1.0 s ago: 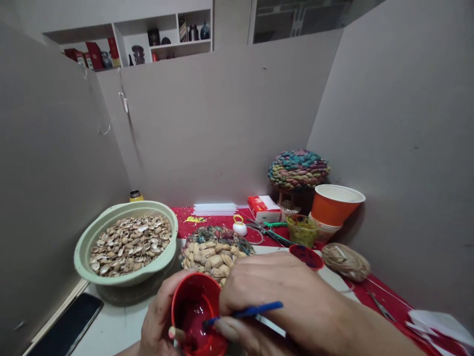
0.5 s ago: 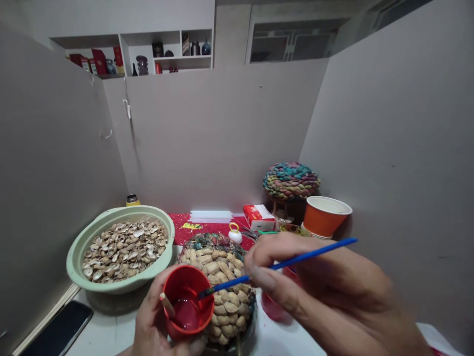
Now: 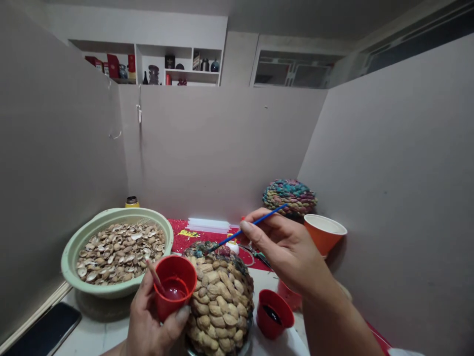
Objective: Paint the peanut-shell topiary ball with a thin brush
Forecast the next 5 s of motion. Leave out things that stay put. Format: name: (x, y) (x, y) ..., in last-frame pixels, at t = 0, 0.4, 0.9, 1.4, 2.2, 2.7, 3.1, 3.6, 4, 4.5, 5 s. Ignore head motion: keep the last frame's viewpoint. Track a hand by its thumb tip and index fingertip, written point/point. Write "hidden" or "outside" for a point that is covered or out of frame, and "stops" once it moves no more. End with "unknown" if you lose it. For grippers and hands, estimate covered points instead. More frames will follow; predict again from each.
thin blue paintbrush: (245, 230) (239, 233) (249, 234) (236, 239) (247, 235) (262, 236) (270, 239) (265, 239) (262, 238) (265, 232) (264, 230)
left hand: (185, 300)/(170, 260) (184, 302)/(169, 261) (185, 304)/(169, 262) (183, 303)/(168, 271) (182, 304)/(167, 264) (180, 305)/(165, 264) (181, 304)/(165, 275) (180, 306)/(165, 274) (182, 303)/(167, 269) (181, 304)/(168, 269) (180, 301)/(167, 265)
right hand: (241, 222)/(242, 234) (233, 226)/(235, 241) (245, 227)/(244, 240) (233, 233)/(231, 247) (243, 231)/(240, 241) (257, 233)/(250, 236) (265, 238)/(258, 242) (262, 237)/(254, 243) (255, 235)/(253, 239) (259, 227)/(260, 236) (257, 224)/(260, 234)

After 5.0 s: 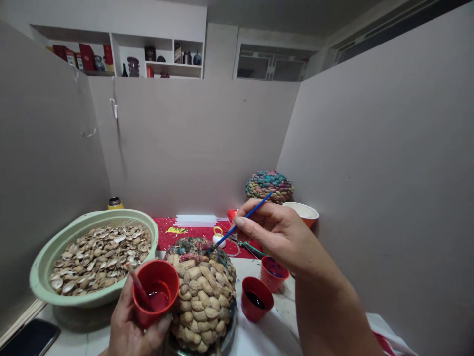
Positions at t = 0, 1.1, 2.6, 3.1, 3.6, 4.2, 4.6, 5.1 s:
red paint cup with wooden stirrer: (156, 291) (156, 291) (166, 309) (167, 325) (163, 311) (157, 294) stops
thin blue paintbrush: (239, 223) (215, 237) (193, 296) (203, 298) (236, 252) (220, 232) (229, 231) (227, 235)
left hand: (163, 302)/(149, 267) (165, 305)/(149, 277) (174, 318)/(154, 281) (170, 342)/(148, 292) unknown
right hand: (233, 218)/(236, 227) (212, 233)/(214, 248) (188, 302)/(179, 318) (192, 304)/(184, 319) (225, 255)/(224, 258) (214, 230)/(215, 242) (222, 227)/(224, 239) (221, 232)/(220, 244)

